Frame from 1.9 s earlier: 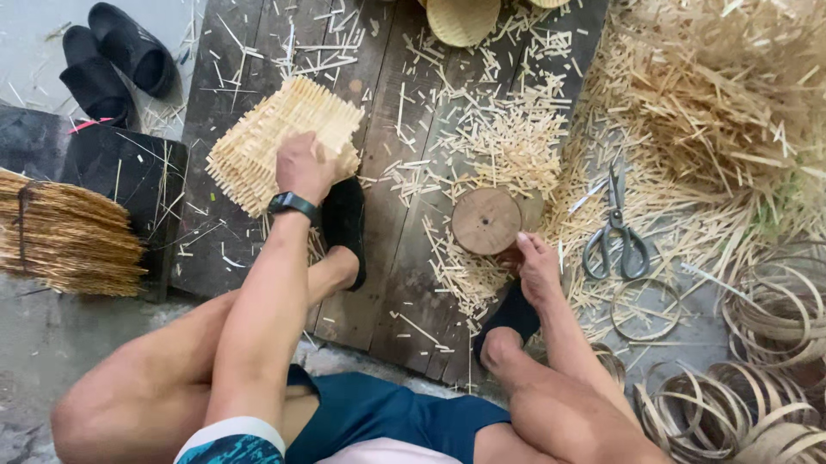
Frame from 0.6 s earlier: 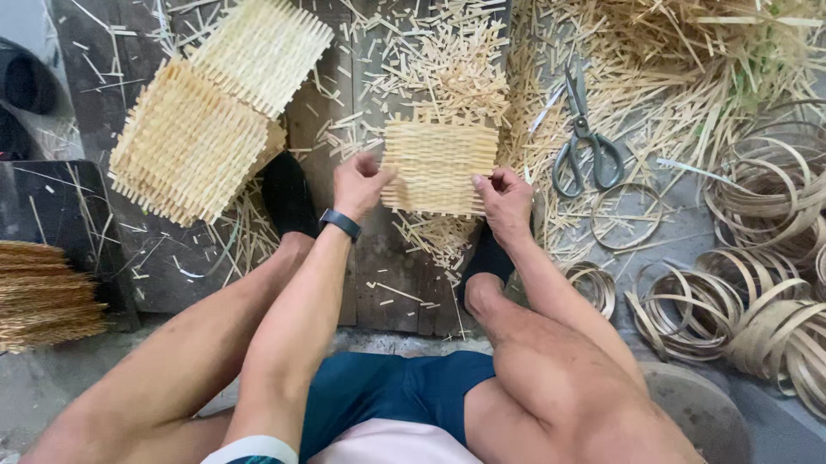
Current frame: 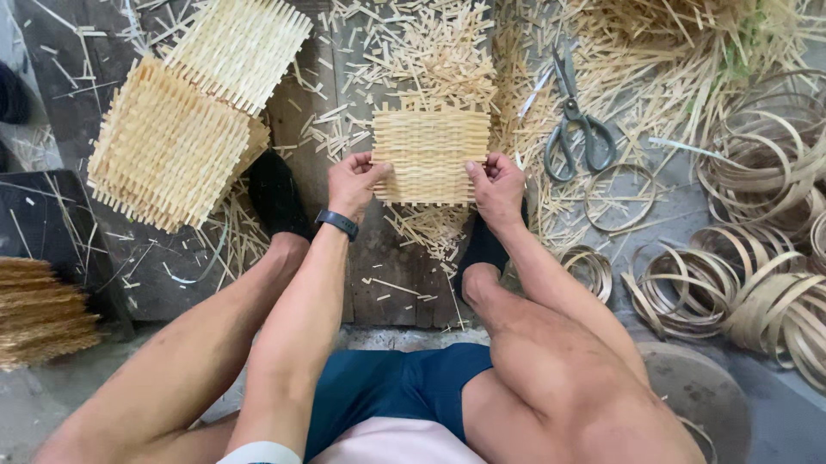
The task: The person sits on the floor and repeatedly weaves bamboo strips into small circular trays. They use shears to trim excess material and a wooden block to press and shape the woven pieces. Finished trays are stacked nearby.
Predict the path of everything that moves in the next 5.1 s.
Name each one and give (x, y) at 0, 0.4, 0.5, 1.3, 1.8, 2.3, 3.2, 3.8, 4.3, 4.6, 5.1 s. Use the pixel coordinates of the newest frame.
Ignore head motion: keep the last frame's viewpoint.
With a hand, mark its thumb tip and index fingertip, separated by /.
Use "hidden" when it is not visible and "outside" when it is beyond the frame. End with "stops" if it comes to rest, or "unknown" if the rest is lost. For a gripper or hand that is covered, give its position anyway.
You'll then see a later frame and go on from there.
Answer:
golden woven bamboo mat: (430, 157) (443, 156) (443, 156) (443, 156) (443, 156) (443, 156) (443, 156) (443, 156) (433, 151) (435, 146) (438, 141)
thin bamboo ring: (619, 197) (619, 197) (631, 200) (525, 214) (481, 243) (449, 164) (438, 140) (437, 162) (436, 150) (437, 144) (440, 141)
left hand: (387, 165)/(379, 155) (371, 159)/(352, 143) (360, 154)/(342, 138) (490, 177)/(504, 176) (405, 127)/(418, 199) (368, 110)/(379, 131) (380, 118)/(370, 152) (385, 105)/(385, 131) (393, 143)/(390, 131) stops
right hand: (469, 163)/(473, 161) (597, 198)/(609, 193) (602, 224)/(613, 219) (560, 203)/(572, 180) (439, 219)/(437, 205) (512, 122)/(480, 146) (485, 135)/(487, 180) (469, 131)/(469, 152) (473, 148)/(478, 136) (477, 145)/(481, 134) (479, 140)/(485, 132)

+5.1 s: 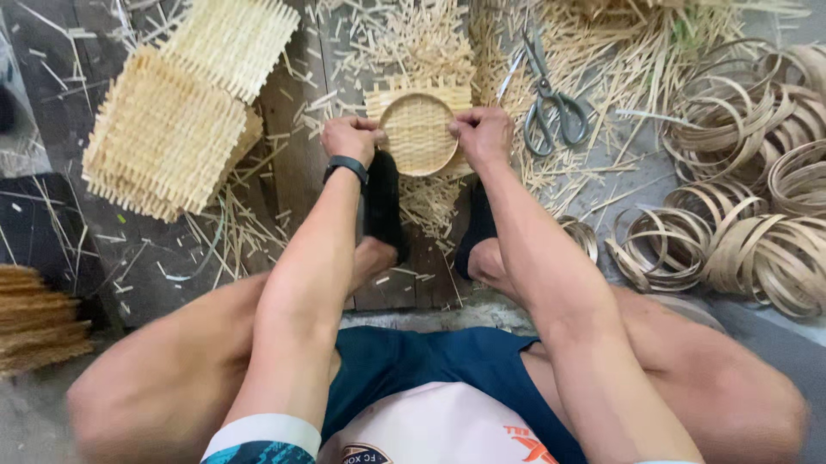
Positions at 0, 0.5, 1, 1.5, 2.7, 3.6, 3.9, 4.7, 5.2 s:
golden woven bamboo mat: (418, 129) (420, 125) (428, 129) (429, 127) (430, 136) (413, 141) (414, 142) (449, 103) (443, 93)
thin bamboo ring: (418, 134) (421, 130) (424, 138) (425, 134) (428, 138) (415, 142) (416, 139) (440, 137) (437, 125)
metal shears: (545, 92) (545, 92) (545, 92) (545, 92) (545, 92) (545, 92) (545, 92) (559, 116) (541, 137)
left hand: (380, 134)/(373, 126) (382, 130)/(377, 126) (416, 89)/(417, 83) (421, 86)/(420, 80) (430, 90)/(423, 92) (377, 128)/(375, 130) (381, 127)/(382, 130) (421, 170)/(425, 148) (432, 152)/(450, 108)
right hand: (455, 125)/(459, 118) (457, 123)/(462, 115) (415, 172)/(416, 186) (416, 168)/(413, 179) (456, 115)/(462, 125) (387, 99)/(412, 104) (391, 96)/(413, 102) (557, 159)/(580, 135) (528, 175)/(546, 174)

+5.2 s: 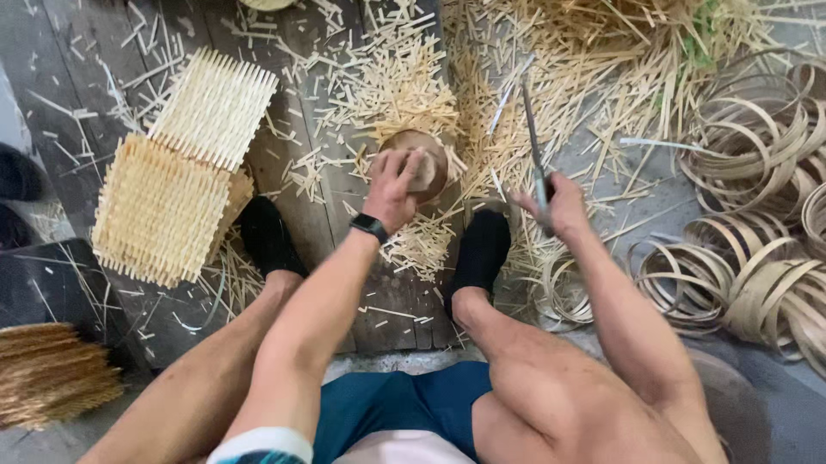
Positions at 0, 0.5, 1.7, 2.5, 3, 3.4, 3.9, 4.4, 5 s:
metal shears: (537, 161) (479, 162) (487, 161) (478, 160) (476, 157) (493, 151) (489, 164) (475, 161) (489, 159)
left hand: (411, 191)/(423, 149) (431, 187)/(391, 142) (419, 193)/(415, 150) (438, 196)/(406, 148) (434, 202)/(422, 145) (433, 203)/(425, 147) (436, 196)/(402, 150) (428, 201)/(412, 153) (412, 210)/(423, 165)
right hand: (523, 203)/(544, 200) (502, 183)/(517, 174) (515, 176)/(526, 162) (504, 181)/(521, 162) (504, 175)/(521, 159) (507, 174)/(530, 158) (504, 187)/(531, 168) (501, 178)/(518, 160) (517, 178)/(529, 172)

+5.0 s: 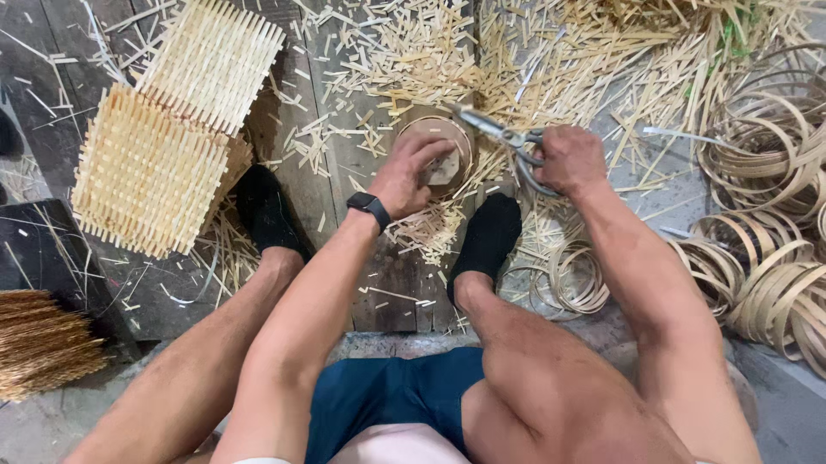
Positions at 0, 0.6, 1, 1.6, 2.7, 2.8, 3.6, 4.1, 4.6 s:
golden woven bamboo mat: (434, 116) (454, 141) (435, 134) (418, 136) (404, 158) (403, 159) outside stops
pale woven bamboo mat: (213, 63) (213, 63) (213, 63) (213, 63) (213, 63) (213, 63) (213, 63) (213, 63) (406, 129)
thin bamboo ring: (434, 153) (450, 157) (435, 170) (419, 171) (405, 164) (404, 165) outside stops
round wooden block with handle: (436, 157) (445, 181) (434, 168) (423, 167) (444, 163) (444, 163) (460, 194) (428, 167) (423, 184)
metal shears: (512, 138) (564, 132) stops
left hand: (430, 189)/(445, 142) (441, 144)/(443, 133) (401, 152)/(411, 153) (399, 185)/(404, 177) (437, 143)/(436, 132) (434, 141)/(435, 132) (306, 37)/(330, 40) (330, 110)/(316, 80) (371, 162)/(393, 141)
right hand: (537, 159)/(550, 153) (473, 160)/(476, 153) (469, 168)/(467, 171) (455, 171)/(456, 176) (442, 177)/(452, 177) (439, 178)/(451, 176) (479, 190)/(471, 177) (457, 171)/(451, 164) (492, 154)/(473, 148)

